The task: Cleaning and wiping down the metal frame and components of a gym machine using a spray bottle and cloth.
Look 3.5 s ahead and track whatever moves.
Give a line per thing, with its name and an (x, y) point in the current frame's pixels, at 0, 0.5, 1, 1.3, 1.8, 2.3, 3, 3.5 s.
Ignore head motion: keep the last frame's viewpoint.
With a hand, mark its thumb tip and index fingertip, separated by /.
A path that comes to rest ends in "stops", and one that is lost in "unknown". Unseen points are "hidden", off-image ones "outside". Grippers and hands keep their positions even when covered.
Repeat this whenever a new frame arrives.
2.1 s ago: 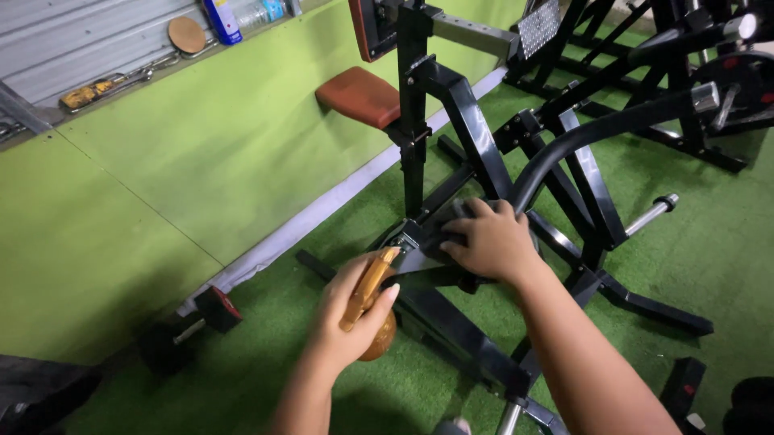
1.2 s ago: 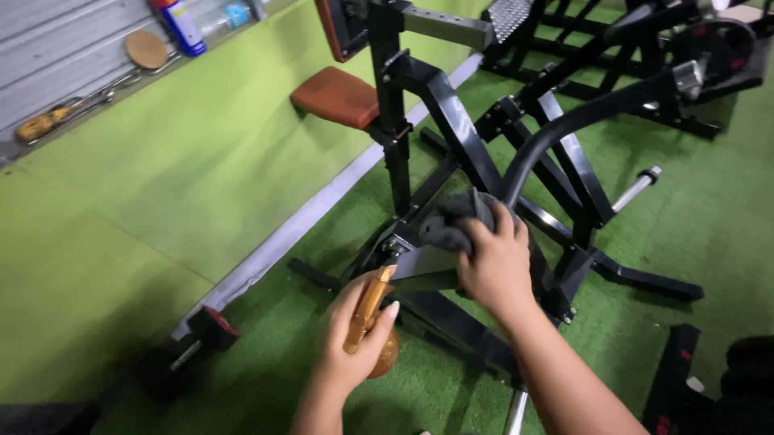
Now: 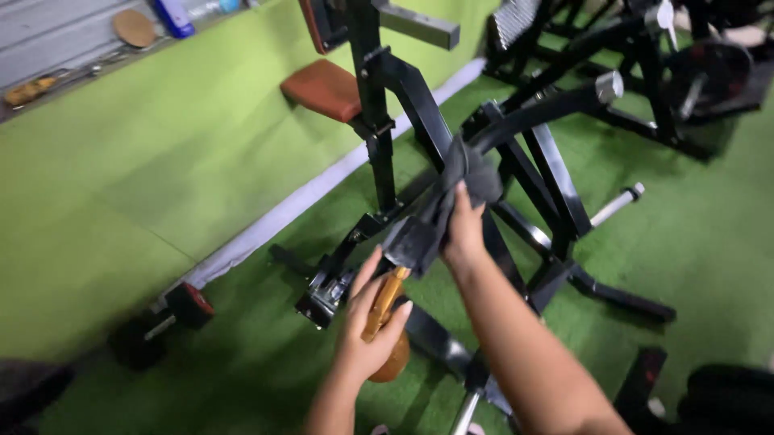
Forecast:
gold spray bottle: (387, 331) (433, 314) (414, 326) (416, 328) (424, 299) (379, 316) (349, 358) (352, 330)
dark gray cloth: (457, 193) (459, 192) (420, 186) (413, 213) (423, 173) (438, 245) (451, 350) (366, 281)
left hand: (408, 308)/(398, 273) (440, 283)/(432, 257) (427, 291)/(417, 267) (428, 296)/(420, 268) (440, 268)/(431, 244) (388, 300)/(377, 279) (343, 317)/(339, 323) (354, 308)/(334, 296)
right hand: (459, 183)/(468, 178) (479, 222)/(476, 192) (424, 204)/(421, 178) (431, 234)/(418, 208) (444, 193)/(433, 169) (445, 251)/(438, 239) (452, 351)/(453, 344) (362, 286)/(360, 272)

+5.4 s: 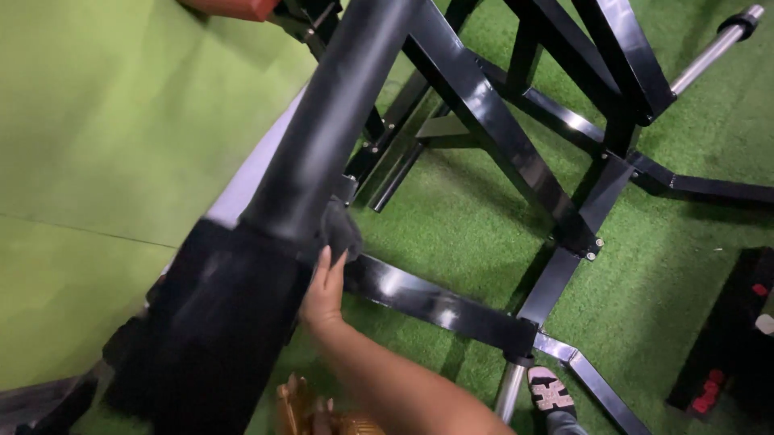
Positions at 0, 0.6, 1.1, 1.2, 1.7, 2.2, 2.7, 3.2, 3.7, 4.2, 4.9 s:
gold spray bottle: (321, 417) (383, 410) (444, 371) (444, 377) (450, 371) (446, 369) (484, 384) (458, 355) (491, 361) (503, 359) (505, 358)
dark gray cloth: (340, 232) (440, 309) (528, 323) (501, 319) (519, 346) (513, 338) (523, 338) (575, 329) (532, 331) (547, 330) (594, 352)
left hand: (325, 418)/(299, 400) (382, 387)/(356, 365) (439, 347)/(424, 301) (439, 349)/(425, 301) (440, 346)/(431, 296) (441, 336)/(427, 286) (485, 368)/(458, 304) (465, 341)/(451, 325) (499, 329)/(490, 320) (508, 328)/(499, 326) (511, 322)/(501, 319)
right hand: (330, 251)/(341, 240) (440, 335)/(453, 305) (522, 326)/(525, 322) (484, 320)/(485, 309) (509, 315)/(512, 319) (515, 348)/(520, 314) (534, 316)/(521, 302) (593, 325)/(579, 300) (531, 336)/(523, 336) (557, 319)/(539, 317) (608, 353)/(620, 342)

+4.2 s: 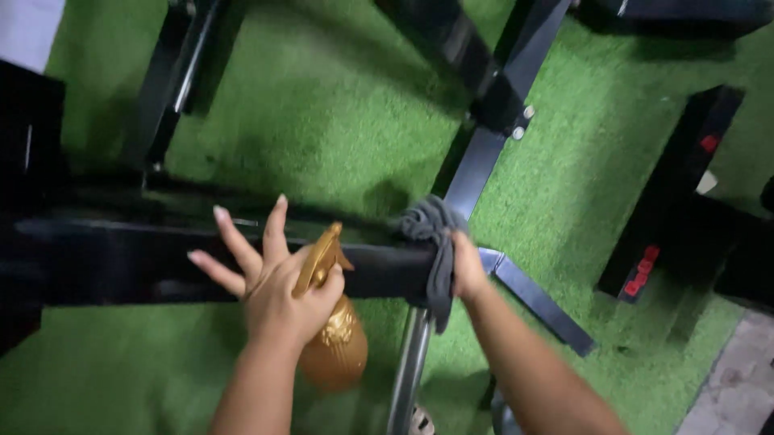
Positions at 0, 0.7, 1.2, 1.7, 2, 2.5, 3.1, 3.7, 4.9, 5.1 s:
gold spray bottle: (330, 317) (337, 312) (334, 279) (332, 281) (329, 280) (323, 287) (327, 282) (333, 287) stops
dark gray cloth: (435, 245) (484, 266) (418, 301) (417, 332) (402, 388) (409, 296) (372, 418) (375, 247) (426, 190) (385, 208)
left hand: (339, 273)/(331, 269) (348, 262)/(339, 257) (345, 272)/(335, 269) (343, 275)/(330, 268) (338, 274)/(326, 269) (335, 274)/(325, 266) (336, 276)/(325, 265) (344, 272)/(325, 254) (345, 268)/(348, 228) (348, 264)/(355, 224)
right hand: (448, 232)/(428, 231) (498, 267)/(515, 252) (408, 307)/(451, 289) (408, 339)/(428, 318) outside/(415, 387) (418, 300)/(443, 270) outside/(367, 427) (371, 266)/(366, 222) (427, 189)/(443, 171) (393, 227)/(389, 209)

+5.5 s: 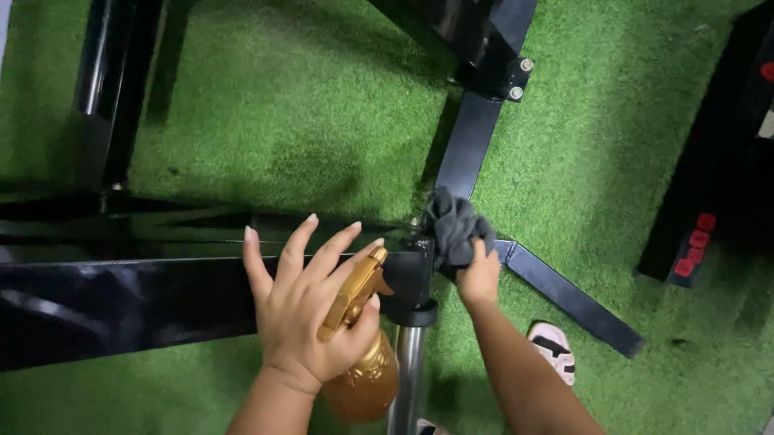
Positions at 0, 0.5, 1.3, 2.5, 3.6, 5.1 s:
gold spray bottle: (360, 342) (362, 349) (424, 349) outside outside hidden
dark gray cloth: (456, 228) (464, 238) (518, 259) (538, 278) outside hidden
left hand: (375, 300)/(378, 246) (379, 300)/(386, 243) (442, 345)/(452, 294) outside unknown
right hand: (464, 265)/(473, 238) (493, 266)/(480, 255) (513, 295)/(508, 272) (590, 329)/(580, 303) outside unknown

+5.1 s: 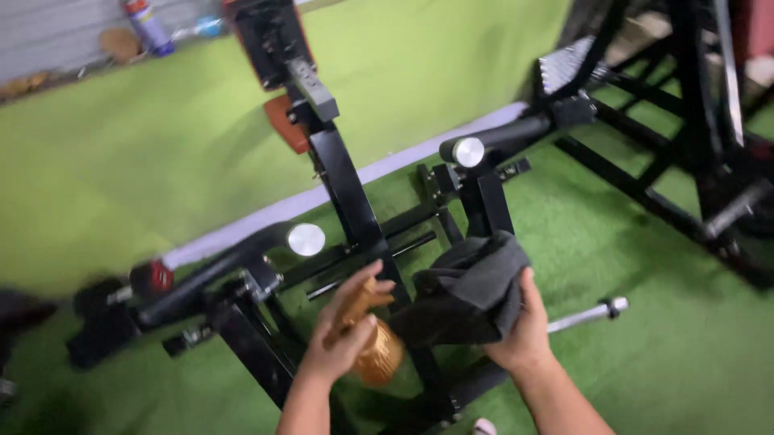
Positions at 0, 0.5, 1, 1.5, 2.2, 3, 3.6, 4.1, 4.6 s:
gold spray bottle: (369, 335) (385, 297) (327, 283) (313, 239) (344, 186) (319, 258) (317, 232) hidden hidden
dark gray cloth: (469, 290) (469, 235) (385, 238) (410, 250) (393, 191) (325, 169) (315, 159) (308, 143) (334, 198)
left hand: (371, 318)/(373, 270) (382, 275)/(370, 250) (327, 260)/(317, 241) (313, 207)/(307, 201) (339, 165)/(325, 155) (327, 259)/(306, 240) (321, 228)/(300, 209) unknown
right hand: (527, 269)/(480, 259) (512, 202)/(474, 203) (409, 215)/(389, 216) (427, 229)/(410, 232) (393, 169)/(395, 172) (336, 194)/(313, 177) (328, 182)/(304, 168) (309, 173)/(292, 148) (340, 230)/(323, 212)

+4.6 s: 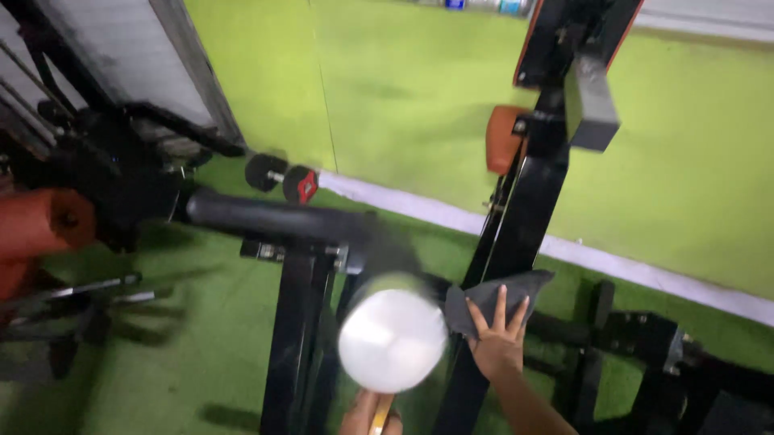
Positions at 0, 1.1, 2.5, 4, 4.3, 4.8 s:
gold spray bottle: hidden outside outside (355, 432) outside outside
dark gray cloth: (496, 301) (479, 306) outside (436, 277) (422, 300) outside
right hand: (469, 340)/(470, 304) (474, 349)/(465, 316) outside (443, 304)/(430, 270) (409, 337)/(413, 301) outside

